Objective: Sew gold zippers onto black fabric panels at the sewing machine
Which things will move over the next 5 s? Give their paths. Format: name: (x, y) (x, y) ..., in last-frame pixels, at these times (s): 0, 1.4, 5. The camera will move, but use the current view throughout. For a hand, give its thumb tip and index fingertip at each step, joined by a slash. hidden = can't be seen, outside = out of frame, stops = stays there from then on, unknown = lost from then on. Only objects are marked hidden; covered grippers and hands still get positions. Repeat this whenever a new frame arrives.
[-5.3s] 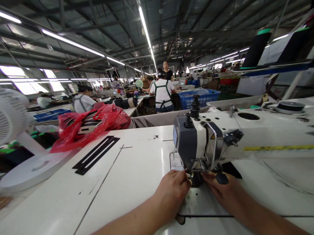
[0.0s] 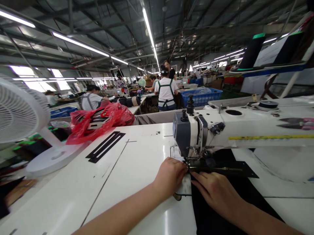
black fabric panel with gold zipper and trim: (226, 191) (222, 181) (218, 197)
left hand: (186, 170)/(189, 172) (188, 174)/(188, 174) (187, 199)/(187, 204)
right hand: (195, 179)/(190, 174) (200, 174)/(190, 166) unknown

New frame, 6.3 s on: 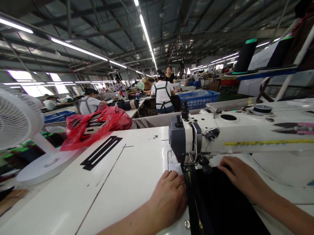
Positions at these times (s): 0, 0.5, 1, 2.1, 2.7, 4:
black fabric panel with gold zipper and trim: (218, 204) (210, 202) (212, 201) (215, 204) (218, 201) (210, 182)
left hand: (185, 194)/(186, 195) (185, 184)/(190, 180) (187, 188)/(190, 185) (184, 203)/(193, 186) (189, 201)/(193, 196) (185, 182)/(187, 178)
right hand: (220, 164)/(222, 168) (200, 187)/(190, 176) (201, 185)/(189, 175) (201, 214)/(195, 200) (203, 204)/(192, 188) (195, 176)/(185, 170)

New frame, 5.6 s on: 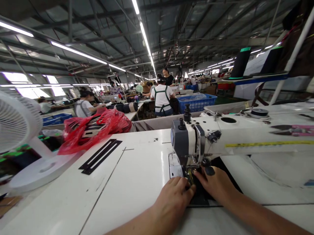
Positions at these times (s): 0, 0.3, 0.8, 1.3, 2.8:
black fabric panel with gold zipper and trim: (209, 181) (208, 173) (215, 179) (216, 176) (210, 171)
left hand: (189, 196)/(195, 187) (183, 186)/(188, 187) (190, 193)/(190, 192) (188, 186)/(190, 187) (188, 180)/(187, 180)
right hand: (198, 175)/(198, 175) (203, 185)/(196, 187) (206, 191)/(192, 188) (206, 187)/(192, 183) (200, 176)/(189, 176)

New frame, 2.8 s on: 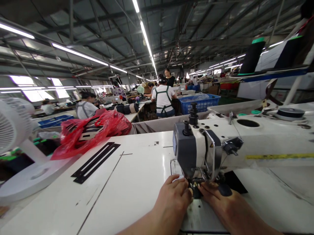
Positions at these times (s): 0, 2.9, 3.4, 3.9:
black fabric panel with gold zipper and trim: (221, 183) (248, 224) outside (245, 232)
left hand: (194, 194)/(192, 193) outside outside (192, 208)/(194, 199)

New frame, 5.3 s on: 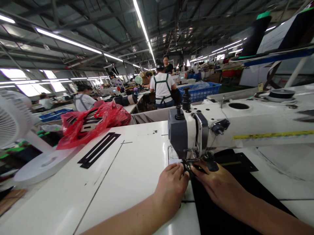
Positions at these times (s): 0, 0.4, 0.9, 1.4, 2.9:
black fabric panel with gold zipper and trim: (231, 188) (232, 186) (231, 186) (230, 180) outside
left hand: (187, 176)/(188, 175) (187, 173)/(187, 175) (185, 172)/(187, 173) (186, 170)/(186, 172) outside
right hand: (202, 174)/(190, 170) (201, 171)/(188, 168) (200, 170)/(190, 169) (199, 169)/(188, 167) outside

